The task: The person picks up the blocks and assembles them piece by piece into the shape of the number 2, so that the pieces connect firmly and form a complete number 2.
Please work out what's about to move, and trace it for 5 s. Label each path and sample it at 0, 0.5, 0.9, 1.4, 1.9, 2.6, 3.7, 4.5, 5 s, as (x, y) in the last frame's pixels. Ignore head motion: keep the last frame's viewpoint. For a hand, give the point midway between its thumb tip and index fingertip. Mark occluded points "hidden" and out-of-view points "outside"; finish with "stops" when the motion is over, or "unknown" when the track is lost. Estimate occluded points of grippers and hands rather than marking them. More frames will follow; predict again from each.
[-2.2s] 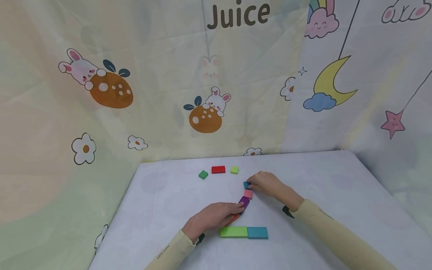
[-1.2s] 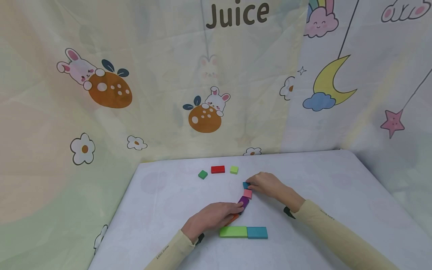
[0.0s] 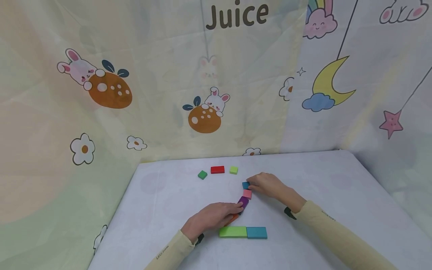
small lime green square block: (234, 170) (234, 170) (234, 170) (234, 170) (233, 170) (233, 170) (237, 174) (240, 178) (241, 179)
right hand: (250, 188) (249, 185) (246, 180) (239, 172) (235, 173) (234, 173) (239, 176) (243, 180) (243, 180)

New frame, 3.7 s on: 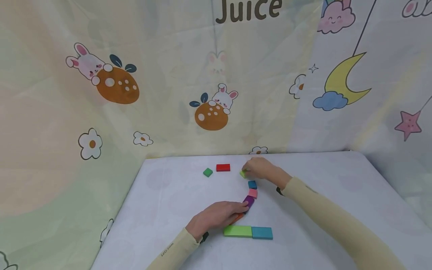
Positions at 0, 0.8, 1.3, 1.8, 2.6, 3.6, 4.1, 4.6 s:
right hand: (246, 175) (249, 179) (249, 179) (249, 179) (250, 180) (250, 178) (252, 187) (253, 188)

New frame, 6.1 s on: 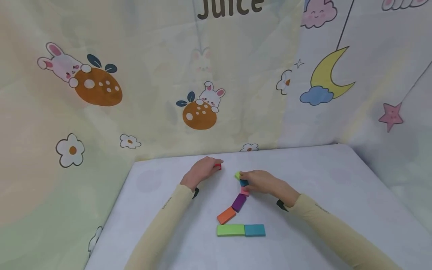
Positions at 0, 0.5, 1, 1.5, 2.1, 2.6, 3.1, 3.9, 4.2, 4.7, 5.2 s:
red rectangular block: (219, 167) (218, 167) (227, 171) stops
left hand: (221, 169) (218, 169) (228, 172) (233, 173) (233, 172) unknown

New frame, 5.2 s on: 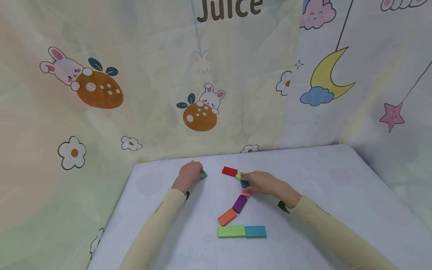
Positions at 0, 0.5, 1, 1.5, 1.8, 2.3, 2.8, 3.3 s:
small dark green square block: (203, 174) (213, 173) (217, 171) stops
left hand: (203, 178) (211, 175) (215, 174) stops

